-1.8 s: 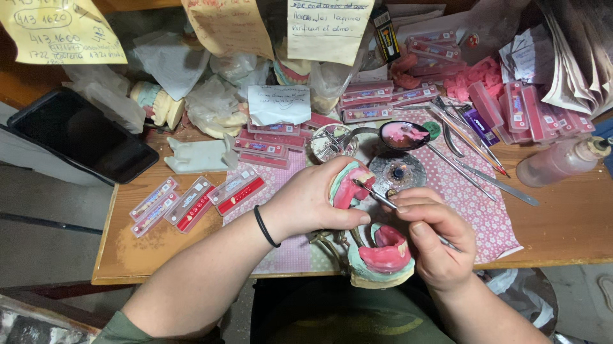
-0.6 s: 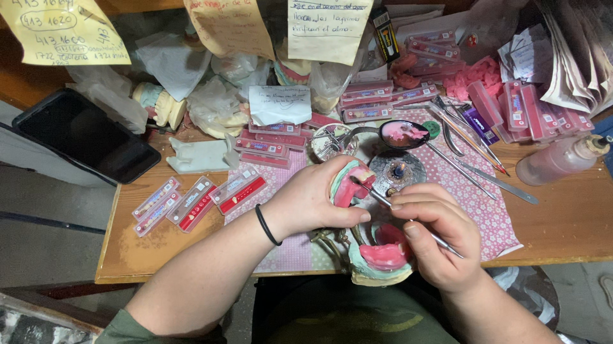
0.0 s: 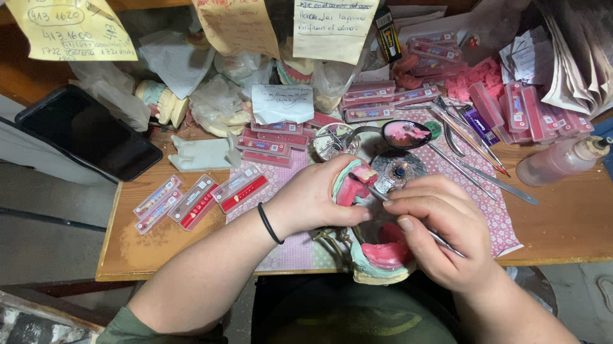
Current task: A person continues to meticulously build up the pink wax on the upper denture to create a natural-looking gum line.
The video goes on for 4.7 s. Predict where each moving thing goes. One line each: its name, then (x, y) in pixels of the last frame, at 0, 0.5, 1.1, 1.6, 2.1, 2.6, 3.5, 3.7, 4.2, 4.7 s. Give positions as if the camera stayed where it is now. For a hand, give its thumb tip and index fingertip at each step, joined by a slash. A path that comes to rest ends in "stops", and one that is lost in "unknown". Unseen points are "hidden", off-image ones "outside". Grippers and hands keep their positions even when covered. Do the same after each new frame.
metal wax carving tool: (410, 217) (469, 160) (446, 189) (425, 207) (423, 216) (422, 224) (413, 215) (423, 206) (429, 212) (480, 165)
left hand: (368, 217)/(363, 178) (366, 210)/(364, 173) (363, 215)/(366, 166) (365, 215)/(368, 173) (364, 215)/(367, 169) (363, 215)/(366, 167) (363, 215)/(367, 168) (363, 214)/(367, 171) (363, 215)/(366, 170) (350, 208)/(365, 164)
right hand: (405, 220)/(389, 209) (479, 153)/(468, 152) (461, 185)/(445, 181) (429, 213)/(415, 205) (427, 226)/(414, 212) (431, 240)/(416, 222) (420, 229)/(406, 211) (427, 213)/(413, 202) (436, 219)/(417, 210) (486, 158)/(481, 153)

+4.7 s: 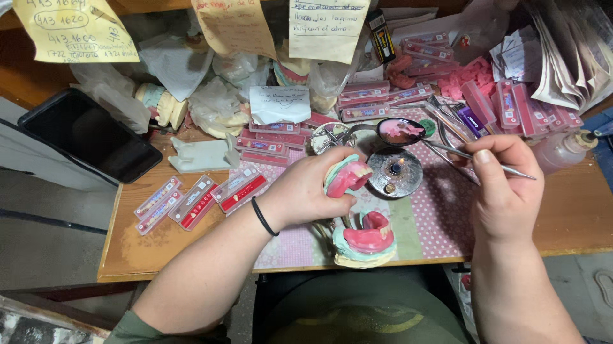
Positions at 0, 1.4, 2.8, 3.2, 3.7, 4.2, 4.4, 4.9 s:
dental articulator with pink wax dentures: (356, 210) (339, 213) stops
metal wax carving tool: (473, 159) (457, 190) (462, 181) (455, 183) (455, 192) stops
left hand: (348, 203)/(361, 160) (333, 212)/(345, 162) (188, 217)/(181, 225) (184, 221)/(191, 220) (188, 216)/(189, 224) (309, 207)/(309, 204) (311, 201)/(310, 200) (320, 208)/(315, 201)
right hand: (479, 151)/(473, 147) (458, 189)/(458, 187) (466, 169)/(455, 169) (462, 169)/(456, 173) (458, 186)/(454, 202) (358, 210)/(353, 169) (354, 204)/(348, 168) (353, 202)/(350, 173)

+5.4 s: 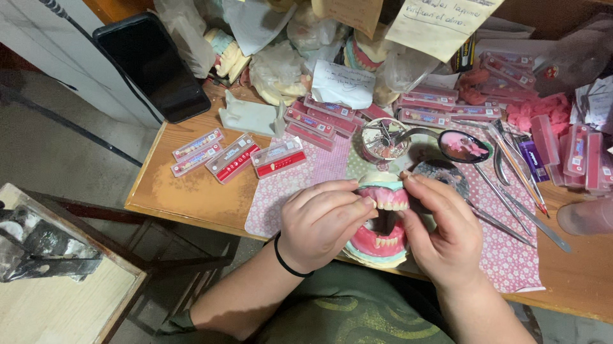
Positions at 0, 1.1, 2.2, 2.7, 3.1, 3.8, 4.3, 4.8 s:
small artificial tooth: (374, 203) (372, 210) (374, 216) hidden hidden hidden (373, 210) (371, 207)
left hand: (376, 211)/(368, 204) (375, 222)/(367, 212) (373, 217)/(376, 217) (372, 216)/(367, 191) (372, 221)/(371, 183) (378, 228)/(375, 196) (372, 214)/(371, 214) (372, 205)/(367, 213)
right hand: (404, 208)/(410, 183) (403, 214)/(411, 192) (399, 218)/(407, 198) (401, 214)/(415, 189) (401, 213)/(413, 188) (397, 212)/(415, 188) (396, 208)/(411, 184) (394, 206)/(404, 183)

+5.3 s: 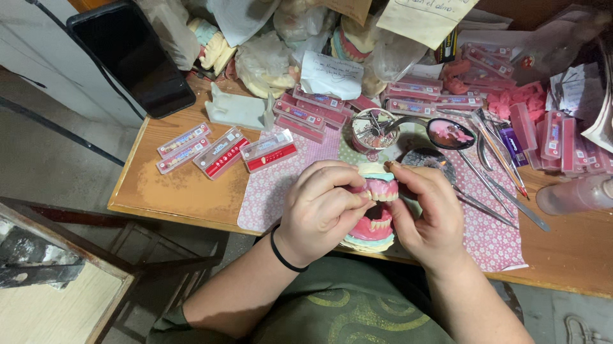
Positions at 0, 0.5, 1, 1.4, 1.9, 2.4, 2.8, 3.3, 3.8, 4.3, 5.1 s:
dental articulator with pink wax dentures: (372, 206) (371, 207) (361, 207) (364, 210) (367, 213) (366, 214) (367, 214) (366, 214) (364, 203) (364, 193) (365, 185)
small artificial tooth: (368, 195) (367, 196) (349, 193) (353, 201) (354, 205) hidden hidden hidden hidden hidden hidden
left hand: (370, 191)/(365, 201) (368, 192)/(364, 201) (352, 192)/(345, 191) (354, 202)/(350, 199) (353, 204)/(349, 204) (359, 210)/(359, 209) (360, 207)/(361, 209) (360, 206)/(361, 208) (355, 201)/(353, 144) (349, 184)/(340, 142) (356, 182)/(339, 133)
right hand: (389, 192)/(397, 169) (388, 193)/(395, 170) (383, 197)/(398, 165) (380, 200)/(384, 173) (382, 202)/(386, 179) (383, 204)/(385, 180) (382, 204)/(386, 179) (381, 205)/(384, 181) (384, 190)/(392, 158) (479, 192)/(486, 197) (474, 210)/(484, 196)

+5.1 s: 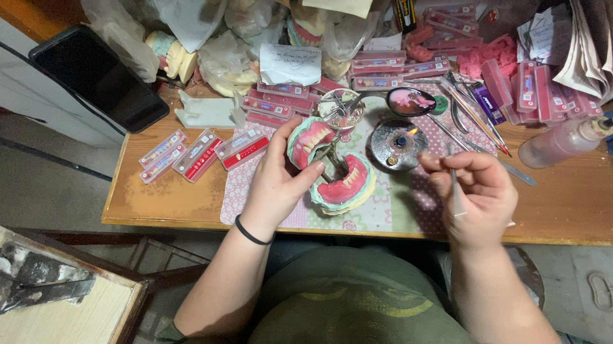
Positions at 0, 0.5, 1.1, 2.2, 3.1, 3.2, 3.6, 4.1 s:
metal wax carving tool: (455, 183) (457, 159) (460, 156) (456, 157) (416, 186) stops
left hand: (320, 165)/(298, 121) (330, 170)/(316, 131) (327, 167)/(317, 134) (321, 164)/(313, 135) stops
right hand: (439, 175)/(449, 160) (466, 153)/(443, 148) (471, 154)/(449, 148) (469, 153)/(449, 150) (433, 198)/(410, 185) stops

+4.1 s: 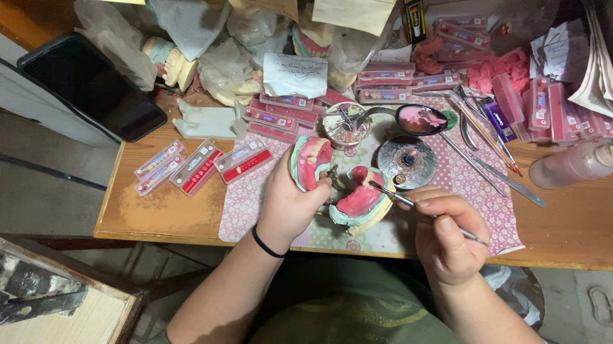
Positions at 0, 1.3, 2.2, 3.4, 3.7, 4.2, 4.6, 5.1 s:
metal wax carving tool: (429, 213) (437, 221) (464, 180) (466, 179) (465, 190) (414, 273) (404, 273) (404, 274)
left hand: (323, 179)/(315, 153) (325, 182)/(318, 147) (324, 183)/(312, 148) (323, 183)/(307, 144) (323, 193)/(297, 144) (366, 248)/(345, 205) (359, 230)/(351, 200) (357, 229)/(351, 200)
right hand: (442, 225)/(420, 210) (449, 229)/(427, 216) (472, 175)/(459, 171) (483, 172)/(458, 164) (467, 185)/(457, 180) (403, 261)/(388, 251) (391, 263)/(380, 251) (389, 257)/(375, 251)

